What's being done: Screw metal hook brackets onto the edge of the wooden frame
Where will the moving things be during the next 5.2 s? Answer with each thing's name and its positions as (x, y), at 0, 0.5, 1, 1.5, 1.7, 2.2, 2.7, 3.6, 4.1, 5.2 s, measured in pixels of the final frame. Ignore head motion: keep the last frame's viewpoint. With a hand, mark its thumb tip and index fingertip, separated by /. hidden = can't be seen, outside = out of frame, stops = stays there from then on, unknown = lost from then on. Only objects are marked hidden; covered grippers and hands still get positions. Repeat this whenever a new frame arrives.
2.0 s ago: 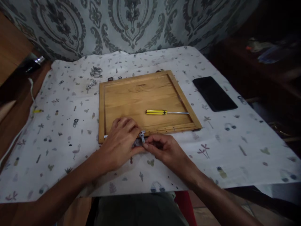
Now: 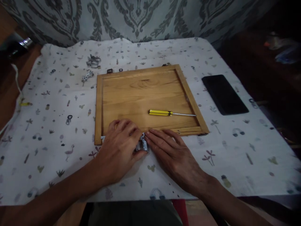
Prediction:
left hand: (145, 148)/(141, 140) (145, 147)/(142, 139) (144, 152)/(137, 136) (144, 152)/(138, 139) (144, 150)/(138, 138) (146, 149)/(139, 138) (149, 151)/(138, 139) (73, 88)/(83, 82) (85, 87)/(82, 85) (139, 130)/(136, 134)
right hand: (155, 148)/(143, 139) (155, 147)/(142, 141) (154, 146)/(142, 142) (153, 147)/(143, 140) (153, 147)/(143, 140) (154, 148)/(145, 140) (153, 148)/(144, 140) (158, 143)/(140, 138) stops

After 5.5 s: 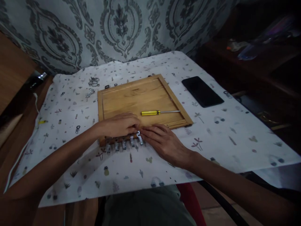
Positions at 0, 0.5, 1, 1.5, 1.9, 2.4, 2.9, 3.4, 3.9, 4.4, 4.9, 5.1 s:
yellow-handled screwdriver: (158, 112) (158, 112) (158, 112) (158, 112) (158, 112) (158, 112) (158, 112) (158, 112) (158, 112) (156, 111) (155, 107) (155, 113)
left hand: (135, 129)/(132, 133) (136, 129)/(132, 132) (135, 129)/(132, 131) (137, 130)/(134, 132) (140, 131)/(132, 130) (140, 129)/(131, 130) (142, 138)/(135, 132) (143, 145)/(135, 135) (144, 145)/(135, 138) (144, 146)/(136, 138) (144, 146)/(136, 136) (144, 146)/(136, 135)
right hand: (150, 139)/(139, 136) (149, 140)/(138, 137) (148, 139)/(139, 136) (149, 139)/(139, 136) (149, 139)/(138, 137) (149, 139)/(139, 136) (148, 139)/(139, 136) (146, 142)/(137, 137) (148, 142)/(139, 137) (154, 112)/(150, 108) (148, 108)/(159, 105) (147, 115)/(157, 113)

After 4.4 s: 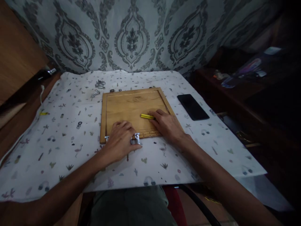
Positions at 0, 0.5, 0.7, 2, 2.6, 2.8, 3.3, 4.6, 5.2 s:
yellow-handled screwdriver: (153, 117) (156, 111) (155, 116) (149, 119) (145, 118) (141, 120) stops
right hand: (152, 118)/(149, 114) (151, 110)/(159, 110) (149, 116)/(157, 117) (144, 120)/(149, 120) (136, 121)/(143, 108) (137, 119)/(137, 112) (135, 121)/(139, 110) (143, 119)/(140, 111) (142, 120)/(139, 113)

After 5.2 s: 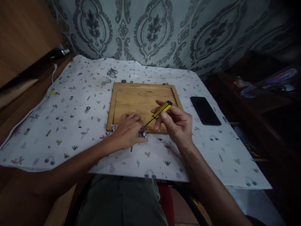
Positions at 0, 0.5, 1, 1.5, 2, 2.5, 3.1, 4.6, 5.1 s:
right hand: (159, 113)/(155, 106) (161, 113)/(157, 105) (160, 116)/(158, 107) (156, 117)/(160, 118) (153, 117)/(157, 117) (149, 108)/(155, 109) (149, 108)/(158, 109) (149, 115)/(151, 113) (147, 115)/(158, 115)

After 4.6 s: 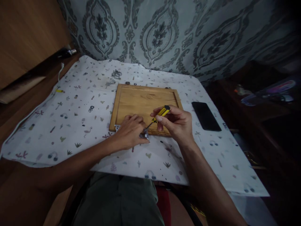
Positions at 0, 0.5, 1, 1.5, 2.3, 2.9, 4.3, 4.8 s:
right hand: (153, 117)/(154, 115) (151, 117)/(161, 117) (152, 118)/(155, 116) (152, 117)/(153, 112) (155, 114)/(153, 109) (153, 117)/(157, 117) (149, 122)/(155, 118) (148, 122)/(154, 119)

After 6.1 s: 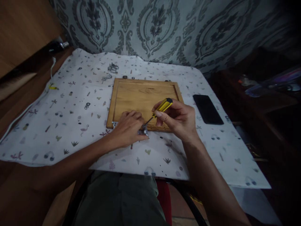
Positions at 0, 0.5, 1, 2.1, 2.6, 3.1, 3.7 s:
right hand: (151, 114)/(155, 111) (150, 116)/(154, 114) (148, 117)/(159, 114) (148, 119)/(157, 115) (147, 116)/(152, 113) stops

